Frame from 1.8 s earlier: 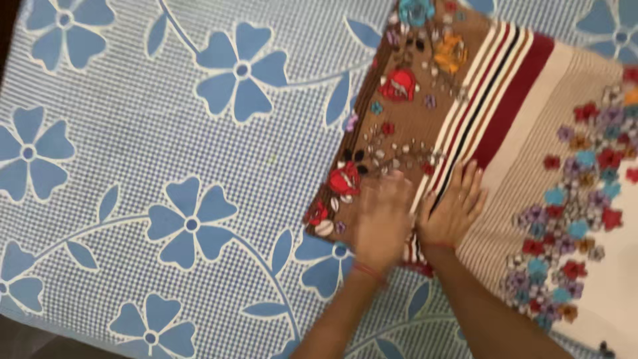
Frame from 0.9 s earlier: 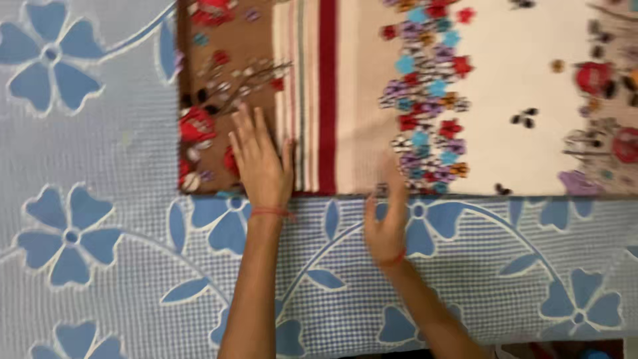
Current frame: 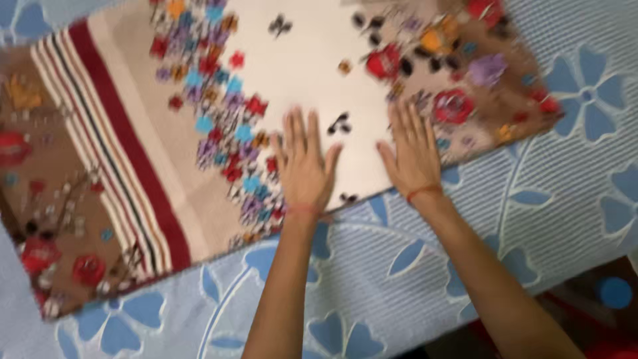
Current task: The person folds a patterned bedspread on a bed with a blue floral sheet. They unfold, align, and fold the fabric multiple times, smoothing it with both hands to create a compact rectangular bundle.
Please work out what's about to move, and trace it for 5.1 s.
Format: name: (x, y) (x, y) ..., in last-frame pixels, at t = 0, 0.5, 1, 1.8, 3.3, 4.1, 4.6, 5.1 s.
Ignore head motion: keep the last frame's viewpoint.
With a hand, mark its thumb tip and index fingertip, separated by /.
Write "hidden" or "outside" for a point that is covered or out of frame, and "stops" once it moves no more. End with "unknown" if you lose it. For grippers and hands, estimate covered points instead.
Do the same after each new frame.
left hand: (336, 147)/(307, 113) (336, 139)/(315, 104) (330, 142)/(314, 112) outside (375, 36)/outside (369, 39)/(346, 0) stops
right hand: (379, 144)/(395, 106) (479, 124)/(512, 86) (476, 81)/(534, 48) (448, 75)/(486, 46) (474, 69)/(506, 38) (428, 13)/outside outside outside

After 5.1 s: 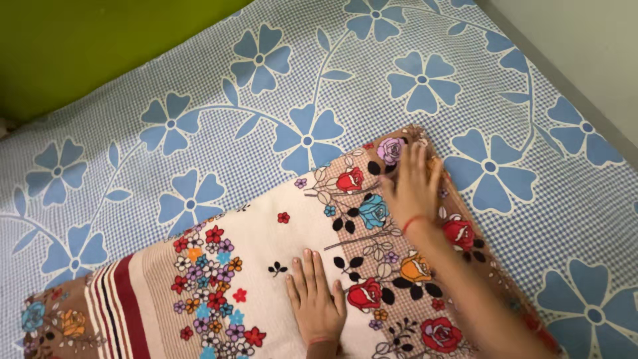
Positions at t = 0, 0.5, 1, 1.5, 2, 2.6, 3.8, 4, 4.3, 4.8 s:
brown and cream floral bedspread: (264, 289) (264, 289) (264, 289) (264, 289) (264, 289) (264, 289) (230, 354) (226, 356) (222, 357) outside
left hand: (336, 280)/(312, 253) (338, 278)/(314, 249) (383, 354)/(361, 318) outside outside outside outside outside outside outside
right hand: (378, 180)/(400, 147) (354, 240)/(356, 204) outside/(428, 317) outside/(526, 337) outside/(429, 353) outside outside outside outside outside

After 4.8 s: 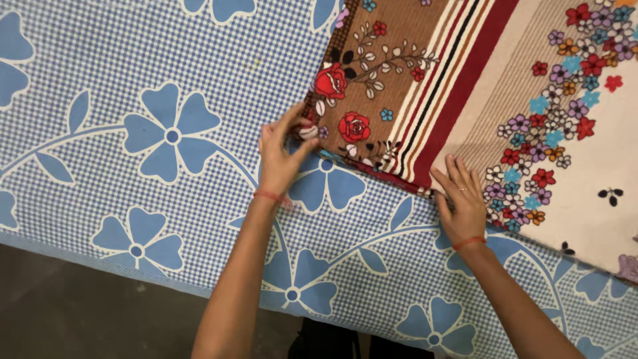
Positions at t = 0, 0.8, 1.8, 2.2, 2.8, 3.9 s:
brown and cream floral bedspread: (523, 105) (523, 92) (588, 67) (588, 67) (588, 67) outside
left hand: (315, 143)/(301, 108) (290, 117)/(290, 116) (400, 14)/outside (398, 4)/outside (388, 33)/outside (343, 131)/(319, 120)
right hand: (439, 192)/(433, 168) (439, 192)/(429, 165) (471, 53)/(525, 15) outside (452, 46)/outside (431, 177)/(437, 156)

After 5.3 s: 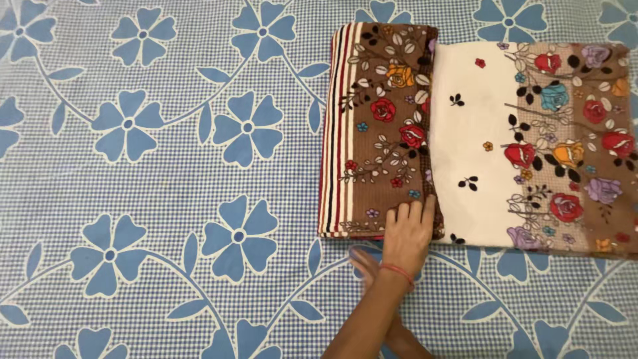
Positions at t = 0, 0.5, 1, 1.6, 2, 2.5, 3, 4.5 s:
brown and cream floral bedspread: (474, 142) (479, 136) (469, 143) (464, 147) (477, 140) (491, 150) (507, 143) (496, 94)
left hand: (420, 225)/(427, 197) (377, 250)/(369, 214) (342, 223)/(316, 206) (342, 227)/(316, 206) (331, 240)/(323, 200) (338, 237)/(314, 196) (396, 109)/(381, 79) (440, 14)/(412, 25)
right hand: (363, 271)/(360, 252) (421, 205)/(437, 198) (415, 199)/(422, 195) (425, 180)/(431, 165) (434, 218)/(453, 207) (432, 202)/(466, 178) (430, 146)/(444, 144) (447, 129)/(463, 118)

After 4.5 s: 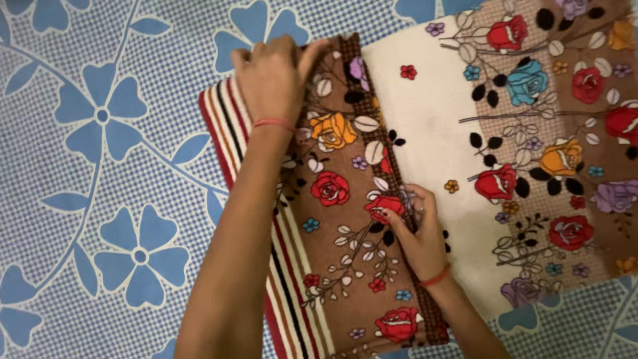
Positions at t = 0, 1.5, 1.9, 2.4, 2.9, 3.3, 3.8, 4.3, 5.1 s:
brown and cream floral bedspread: (439, 170) (465, 217) stops
left hand: (321, 44)/(288, 65) (370, 206)/(347, 170) (515, 226)/(494, 183) (529, 232)/(505, 191) (516, 225)/(492, 185) (512, 222)/(489, 183) (528, 217)/(509, 175) (511, 246)/(497, 209) (445, 346)/(426, 326)
right hand: (386, 211)/(404, 185) (553, 279)/(589, 256) (601, 225)/(635, 206) (569, 221)/(603, 195) (563, 216)/(611, 194) (557, 215)/(605, 194) (576, 225)/(614, 200) (528, 248)/(545, 209) (528, 292)/(559, 258)

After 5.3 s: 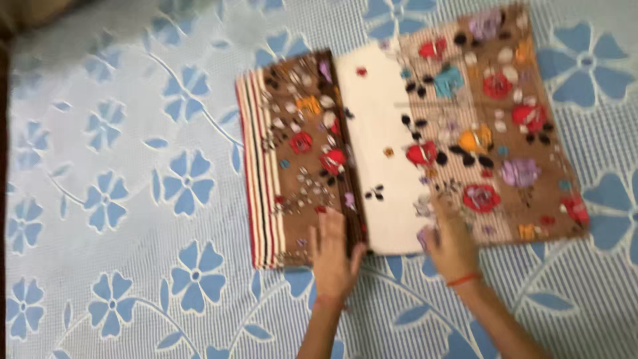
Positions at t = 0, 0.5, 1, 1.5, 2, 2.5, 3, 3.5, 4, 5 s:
brown and cream floral bedspread: (399, 150) (399, 150) (384, 150) (384, 126) (368, 145) (360, 149) (349, 147) (346, 152) (363, 161) (420, 156)
left hand: (365, 247)/(341, 216) (373, 226)/(374, 201) (494, 124)/(489, 117) (518, 66)/(505, 8) (400, 55)/(368, 29) (367, 82)/(344, 40) (351, 90)/(339, 49) (353, 87)/(330, 56) (277, 184)/(278, 187) (485, 171)/(473, 140)
right hand: (427, 230)/(433, 202) (448, 209)/(464, 186) (521, 191)/(538, 194) (470, 185)/(497, 149) (412, 222)/(415, 175) (388, 230)/(385, 185) (387, 230)/(382, 183) (380, 239)/(380, 186) (406, 174)/(401, 147) (429, 187)/(432, 159)

